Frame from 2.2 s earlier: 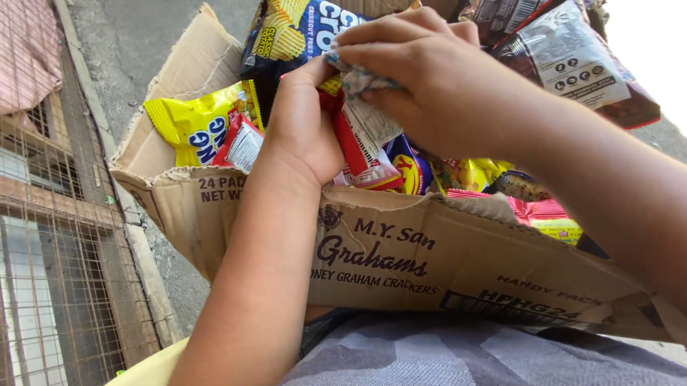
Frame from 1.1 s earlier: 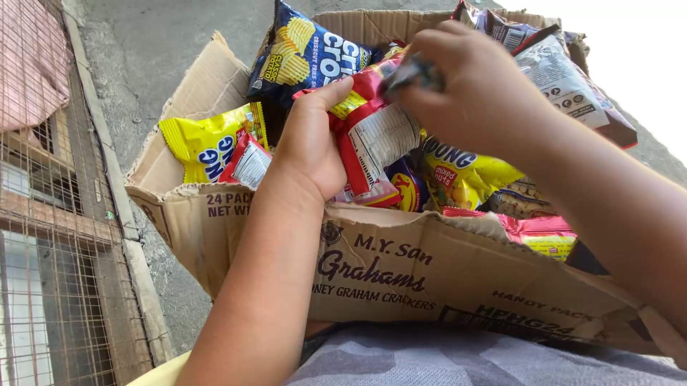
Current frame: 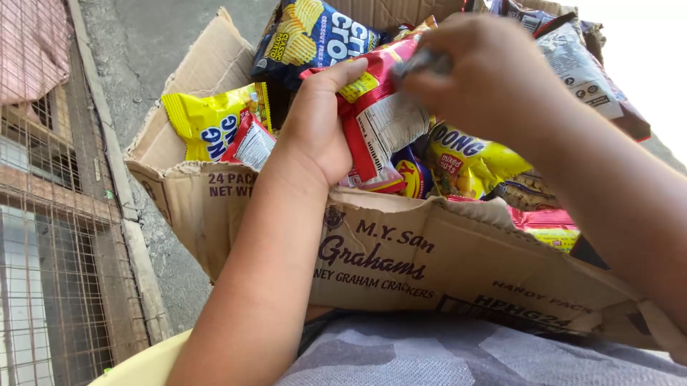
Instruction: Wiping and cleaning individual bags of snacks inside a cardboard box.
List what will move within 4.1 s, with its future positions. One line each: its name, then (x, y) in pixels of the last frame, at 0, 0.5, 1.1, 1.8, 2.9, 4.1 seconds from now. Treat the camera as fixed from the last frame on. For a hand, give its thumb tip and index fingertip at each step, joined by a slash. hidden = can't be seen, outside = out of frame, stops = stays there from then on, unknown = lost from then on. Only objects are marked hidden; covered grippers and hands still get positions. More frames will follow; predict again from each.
white and blue cloth: (421, 65) (356, 57) (395, 23) (328, 73) (354, 49) (346, 78)
red Ding Dong snack bag: (381, 107) (365, 121) (379, 92) (395, 43) (359, 109) (382, 47)
left hand: (357, 62)/(379, 61) (316, 49)/(368, 50) (324, 41)/(377, 30) (308, 39)/(363, 38) (314, 46)/(359, 45) (318, 48)/(365, 51)
right hand: (406, 86)/(419, 72) (361, 75)/(356, 34) (384, 27)/(392, 0) (347, 91)/(350, 25) (362, 97)/(343, 53) (362, 111)/(333, 64)

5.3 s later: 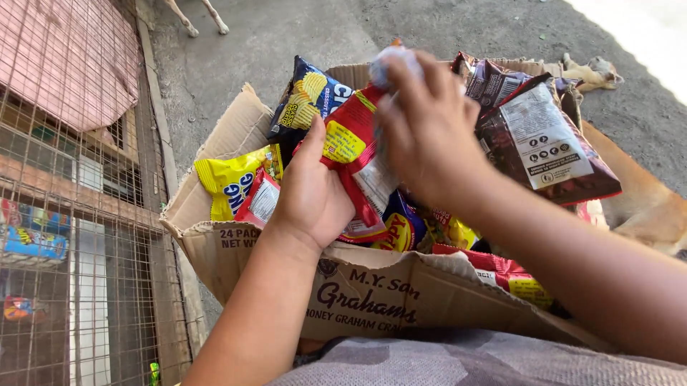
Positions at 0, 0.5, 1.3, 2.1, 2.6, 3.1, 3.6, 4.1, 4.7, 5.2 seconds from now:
white and blue cloth: (393, 73) (439, 72) (358, 106) (356, 99) (508, 60) (476, 57) (412, 59) (382, 73) (358, 121) (442, 64)
red Ding Dong snack bag: (360, 145) (396, 135) (364, 87) (358, 106) (431, 130) (415, 146) (392, 142) (385, 120) (423, 113) (459, 167)
left hand: (316, 115)/(366, 105) (327, 104)/(381, 99) (294, 79)/(363, 75) (320, 120)/(353, 102) (315, 103)/(413, 98) (393, 133)/(421, 124) (360, 118)/(406, 101) (320, 102)/(391, 88) (305, 112)/(379, 103) (398, 125)/(454, 125)
right hand: (383, 112)/(382, 69) (438, 36)/(424, 62) (368, 146)/(378, 75) (352, 145)/(342, 100) (469, 53)/(457, 102) (468, 65)/(478, 75) (401, 103)/(396, 67) (378, 130)/(370, 82) (342, 188)/(319, 122) (442, 57)/(444, 64)

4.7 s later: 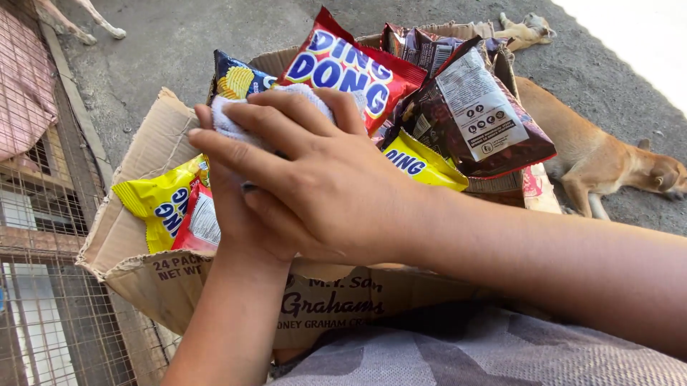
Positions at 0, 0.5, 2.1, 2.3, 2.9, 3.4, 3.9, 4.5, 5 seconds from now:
white and blue cloth: (252, 115) (345, 32) (319, 11) (390, 8) (395, 12) (229, 102) (221, 139) (354, 64) (435, 18)
red Ding Dong snack bag: (333, 91) (377, 145) (337, 111) (333, 120) (336, 119) (331, 74) (334, 97) (322, 112) (376, 110)
left hand: (196, 114)/(282, 89) (296, 112)/(365, 99) (248, 87)/(306, 44) (249, 87)/(309, 52) (324, 115)/(319, 76) (271, 98)/(296, 75) (232, 89)/(289, 76) (207, 52)/(290, 46) (252, 88)/(261, 93)
right hand: (255, 194)/(201, 124) (340, 25)/(350, 32) outside/(341, 36) outside/(338, 52) outside/(376, 6) (244, 158)/(212, 113) (248, 157)/(219, 80) (357, 3)/(330, 48) (402, 36)/(421, 16)

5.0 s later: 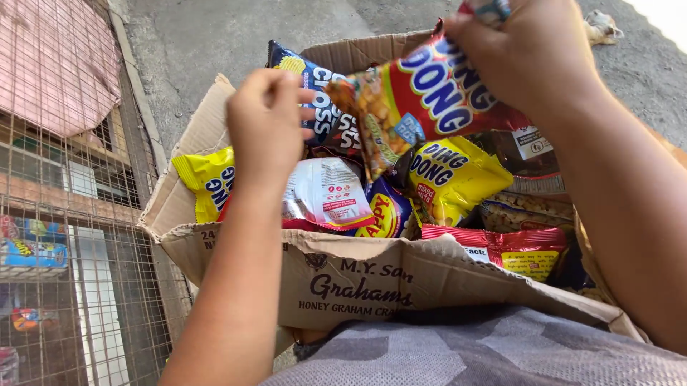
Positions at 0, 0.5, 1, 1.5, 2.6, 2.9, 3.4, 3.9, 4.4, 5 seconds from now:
white and blue cloth: (489, 11) (386, 78) (391, 72) (396, 63) (370, 6) (312, 84) (367, 36) (419, 34) (413, 15) (365, 109)
red Ding Dong snack bag: (419, 102) (399, 121) stops
blue Happy peanuts bag: hidden hidden hidden (286, 130) (392, 114) (359, 65) (383, 81) (358, 101) (351, 89) (341, 51)
dark blue Criss Cross chips bag: (306, 96) (306, 96) (301, 84) (297, 75) stops
left hand: (298, 74)/(306, 80) (307, 146)/(302, 147) (321, 146)/(302, 137) (281, 135)/(237, 144) (370, 105)/(380, 72) (302, 80)/(339, 67) (276, 28)/(330, 55) (310, 40)/(364, 53) (304, 65)/(334, 60) (345, 49)/(379, 28)
right hand: (453, 28)/(475, 9) (385, 114)/(388, 77) (389, 109)/(383, 57) (391, 95)/(382, 67) (368, 65)/(358, 25) (319, 184)/(310, 77) (365, 111)/(337, 27) (359, 87)/(378, 79) (396, 49)/outside (369, 29)/outside

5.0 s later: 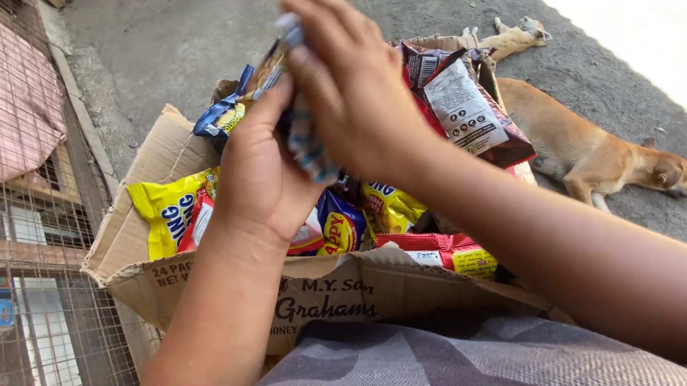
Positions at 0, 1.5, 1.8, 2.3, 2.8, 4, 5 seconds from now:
white and blue cloth: (307, 134) (277, 60) (337, 28) (347, 28) (308, 77) (291, 101) (310, 62)
blue Happy peanuts bag: (279, 80) (320, 50) (324, 101) (334, 105) (308, 106) (288, 83) (368, 52)
left hand: (281, 78)/(314, 55) (279, 64)/(325, 40) (294, 66)/(344, 37) (302, 80)/(347, 55) (286, 84)/(330, 59) (257, 79)/(316, 59) (310, 84)/(328, 76)
right hand: (298, 60)/(289, 13) (294, 90)/(279, 38) (346, 42)/(335, 9) (364, 40)/(357, 18) (336, 84)/(313, 40) (274, 114)/(272, 29) outside/(426, 10)

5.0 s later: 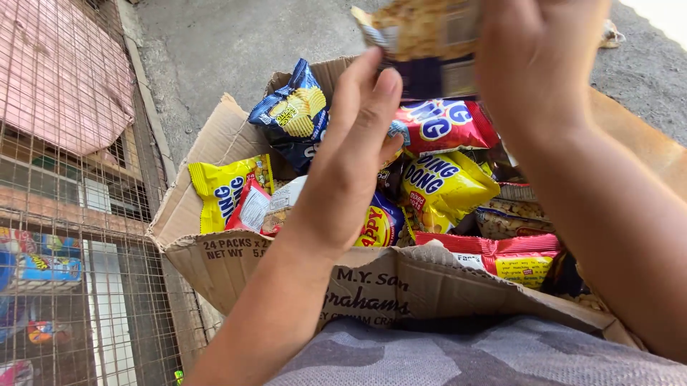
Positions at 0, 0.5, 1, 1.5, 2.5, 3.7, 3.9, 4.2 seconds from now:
white and blue cloth: (368, 52) (378, 35) (351, 62) (390, 32) (455, 19) (296, 91) (384, 31) (333, 68)
blue Happy peanuts bag: (424, 45) (368, 116) (343, 126) (374, 128) (358, 105) (368, 72) (368, 103) (319, 83)
left hand: (369, 73)/(382, 67) (317, 80)/(383, 54) (317, 95)/(369, 68) (331, 81)/(376, 87) (329, 92)/(374, 58) (313, 99)/(355, 63) (314, 77)/(375, 50) (292, 73)/(352, 53)
right hand: outside/(489, 4) (392, 49)/(370, 1) (365, 84)/(353, 36) (359, 22)/outside outside/(454, 3) (321, 126)/(303, 66) (374, 48)/(372, 3) (351, 89)/(345, 39)

